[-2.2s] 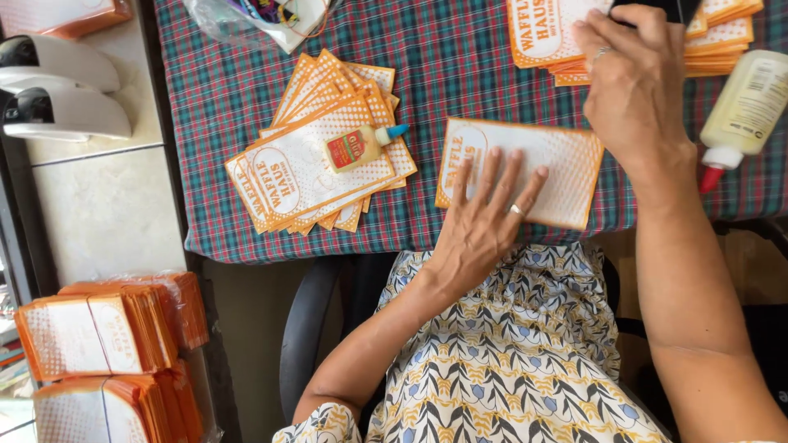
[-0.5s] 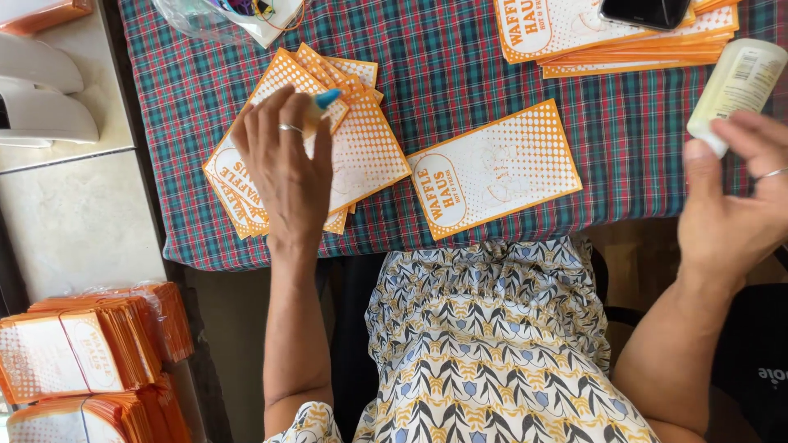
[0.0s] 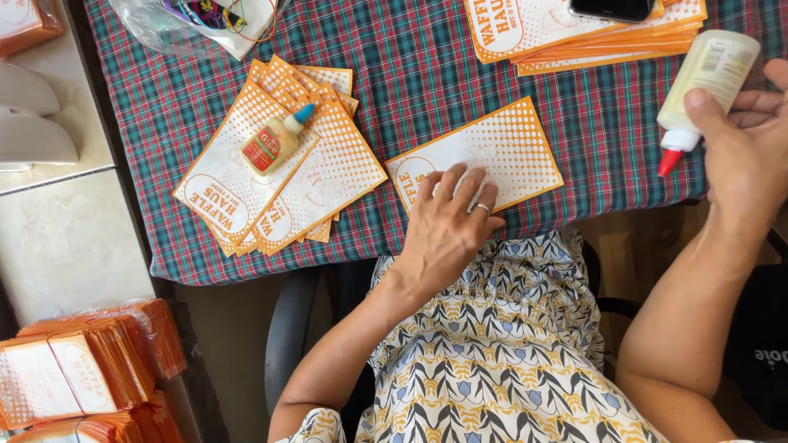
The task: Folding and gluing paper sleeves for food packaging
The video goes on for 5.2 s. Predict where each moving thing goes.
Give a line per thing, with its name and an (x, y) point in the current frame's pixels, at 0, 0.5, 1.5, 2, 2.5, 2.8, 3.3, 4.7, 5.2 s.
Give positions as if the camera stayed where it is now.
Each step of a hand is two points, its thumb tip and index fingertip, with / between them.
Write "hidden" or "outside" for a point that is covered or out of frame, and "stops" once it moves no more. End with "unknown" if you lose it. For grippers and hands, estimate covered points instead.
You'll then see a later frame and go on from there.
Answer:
large glue bottle with red tip: (703, 92) (737, 121) (692, 132) (649, 122) (635, 91) (643, 129) (654, 170) (678, 124) (680, 119)
left hand: (502, 214)/(490, 185) (505, 201)/(492, 195) (494, 205)/(522, 171) (505, 190)/(511, 130) (502, 190)/(508, 116) (505, 191)/(509, 113) (502, 185)/(495, 160) (435, 225)/(442, 217) (427, 226)/(441, 209)
right hand: (691, 95)/(753, 69) (762, 122)/(787, 78) (672, 149)/(718, 122) (633, 136)/(679, 116) (619, 101)/(665, 91) (624, 140)/(668, 127) (635, 182)/(683, 170) (661, 135)/(636, 153) (555, 187)/(550, 186)

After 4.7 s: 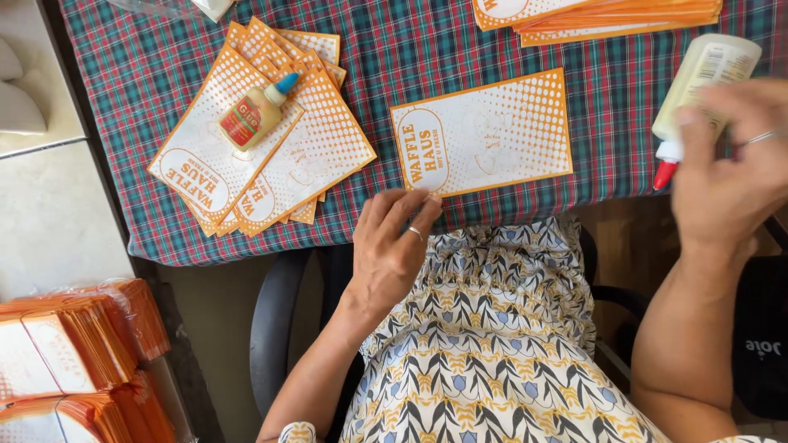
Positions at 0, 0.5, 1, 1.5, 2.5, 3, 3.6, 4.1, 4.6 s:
small glue bottle with blue tip: (254, 116) (254, 116) (254, 116) (254, 116) (254, 116) (254, 116) (245, 84) (280, 113) (272, 129)
orange and white paper sleeve: (481, 133) (482, 131) (482, 129) (480, 137) (494, 160) (283, 150) (269, 150) stops
orange and white paper sleeve: hidden hidden hidden hidden outside outside (545, 38) (486, 130) (491, 125)
left hand: (431, 205)/(439, 196) (423, 206)/(439, 188) (441, 201)/(440, 190) (517, 121)/(513, 79) (488, 221)/(503, 155) (325, 188)/(297, 158) (255, 111)/(215, 66) (313, 130)/(283, 90) (506, 180)/(495, 163)
right hand: (683, 109)/(654, 130) (563, 166)/(557, 165) (562, 172)/(559, 122) (565, 173)/(548, 78) (556, 24)/outside (558, 10)/(550, 3) (538, 73)/(536, 79) (563, 142)/(560, 140) (699, 90)/(746, 61)

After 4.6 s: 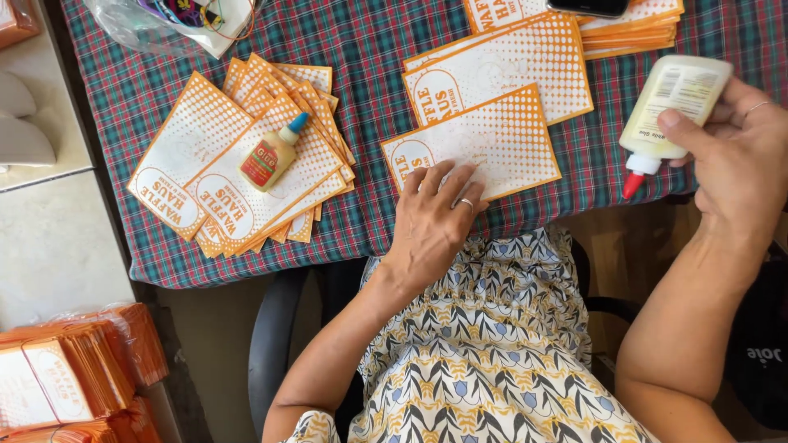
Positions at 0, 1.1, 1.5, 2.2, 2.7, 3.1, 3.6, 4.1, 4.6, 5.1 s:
large glue bottle with red tip: (672, 113) (621, 113) (606, 82) (650, 159) (524, 195) (527, 179) (664, 102) stops
left hand: (489, 200)/(478, 184) (511, 174)/(496, 118) (512, 179)/(490, 109) (509, 177)/(490, 138) (497, 139)/(493, 123) (483, 136)/(495, 138) (457, 237)/(466, 236) (421, 229)/(433, 207) (422, 223)/(430, 203) (428, 214)/(428, 197)
right hand: (663, 112)/(702, 86) (606, 124)/(645, 113) (592, 94)/(632, 79) (635, 170)/(675, 159) (518, 206)/(545, 193) (542, 190)/(565, 161) (677, 94)/(693, 87) (539, 180)/(532, 176) (537, 180)/(530, 174) (534, 175)/(532, 172)

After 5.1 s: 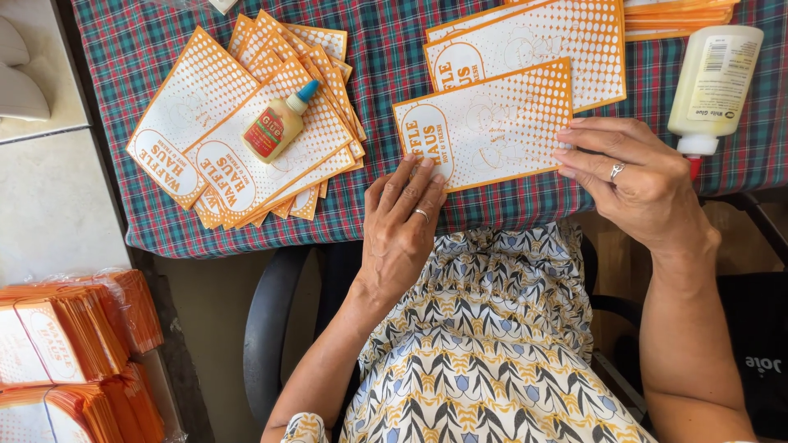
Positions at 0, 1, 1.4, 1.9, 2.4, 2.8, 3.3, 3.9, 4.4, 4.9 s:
orange and white paper sleeve: (484, 127) (538, 166) (473, 144) (474, 143) (475, 143) (475, 139) (480, 144) (483, 139) (473, 141) (474, 144)
left hand: (442, 195)/(443, 177) (422, 191)/(436, 176) (414, 194)/(420, 187) (418, 198)/(423, 182) (419, 200)/(423, 190) (417, 198)/(421, 187) (498, 161)/(502, 129) (465, 143)/(461, 89) (426, 131)/(386, 107) (487, 185)/(443, 130)
right hand: (559, 161)/(559, 157) (652, 131)/(660, 143) (536, 186)/(537, 178) (537, 186)/(536, 175) (540, 185)/(542, 180) (541, 179)/(543, 177) (528, 133)/(527, 97) (508, 156)/(530, 83) (507, 154)/(530, 82) (498, 162)/(532, 82)

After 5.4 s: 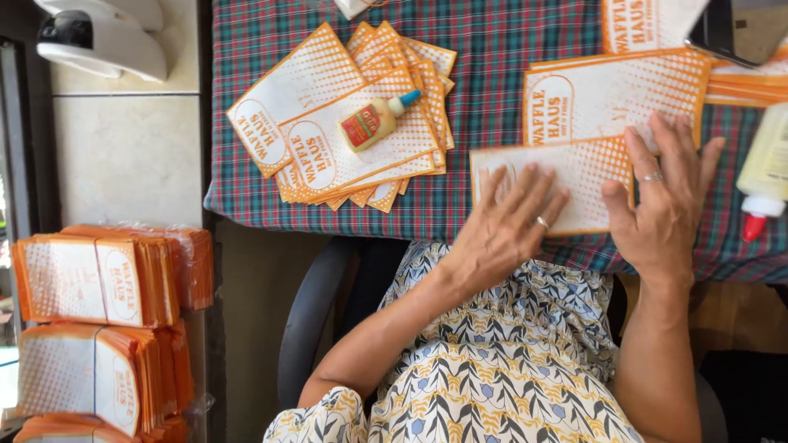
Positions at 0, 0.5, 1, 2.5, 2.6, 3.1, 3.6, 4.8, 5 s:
large glue bottle with red tip: (771, 160) (771, 160) (771, 160) (774, 166) outside outside (749, 162) (745, 174) (754, 128)
small glue bottle with blue tip: (373, 122) (373, 122) (369, 124) (405, 131) stops
orange and white paper sleeve: (552, 187) (330, 81) (335, 90) (351, 128) stops
orange and white paper sleeve: (613, 105) (604, 118) (587, 128) (592, 148) (599, 148) (587, 157) (567, 161) (561, 166) (565, 167)
left hand: (542, 243)/(565, 193) (278, 145)/(279, 115) (286, 127)/(293, 113) (571, 189)/(571, 175) (575, 177)/(571, 173) (582, 208)/(623, 189) (607, 187)/(610, 126) stops
right hand: (607, 185)/(627, 131) (588, 187)/(609, 149) (417, 115)/(400, 88) (738, 183)/outside (763, 183)/outside outside (735, 171)/(781, 164) (733, 179)/(773, 179) (739, 136)/(778, 135)

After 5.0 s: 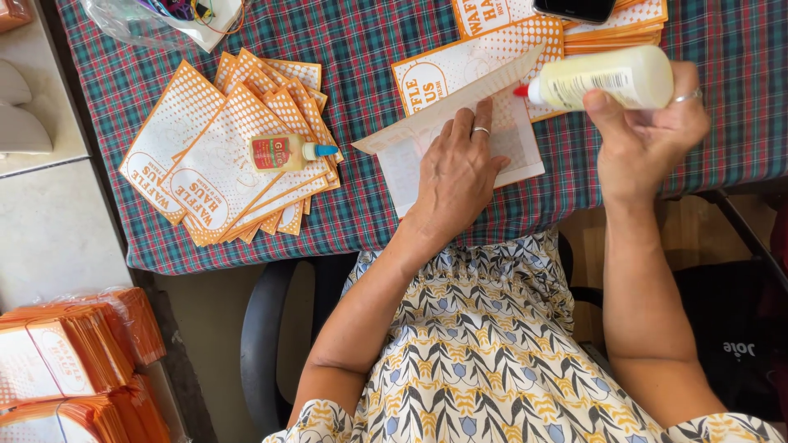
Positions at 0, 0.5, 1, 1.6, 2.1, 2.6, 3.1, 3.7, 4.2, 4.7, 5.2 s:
large glue bottle with red tip: (601, 81) (632, 152) (582, 170) (512, 178) (660, 110) stops
left hand: (504, 160)/(486, 100) (505, 161)/(485, 99) (479, 141)/(487, 127) (476, 140)/(491, 134) (473, 230)/(477, 230) (419, 209)/(430, 194) (413, 199)/(423, 185) (479, 190)/(466, 176) (389, 139)/(374, 105) (487, 148)/(469, 108) (395, 143)/(363, 115)
right hand: (592, 91)/(629, 82) (624, 161)/(668, 144) (576, 179)/(611, 168) (528, 186)/(558, 156) (675, 99)/(716, 71) (525, 178)/(520, 179) (519, 173)/(518, 173) (526, 183)/(518, 95) stops

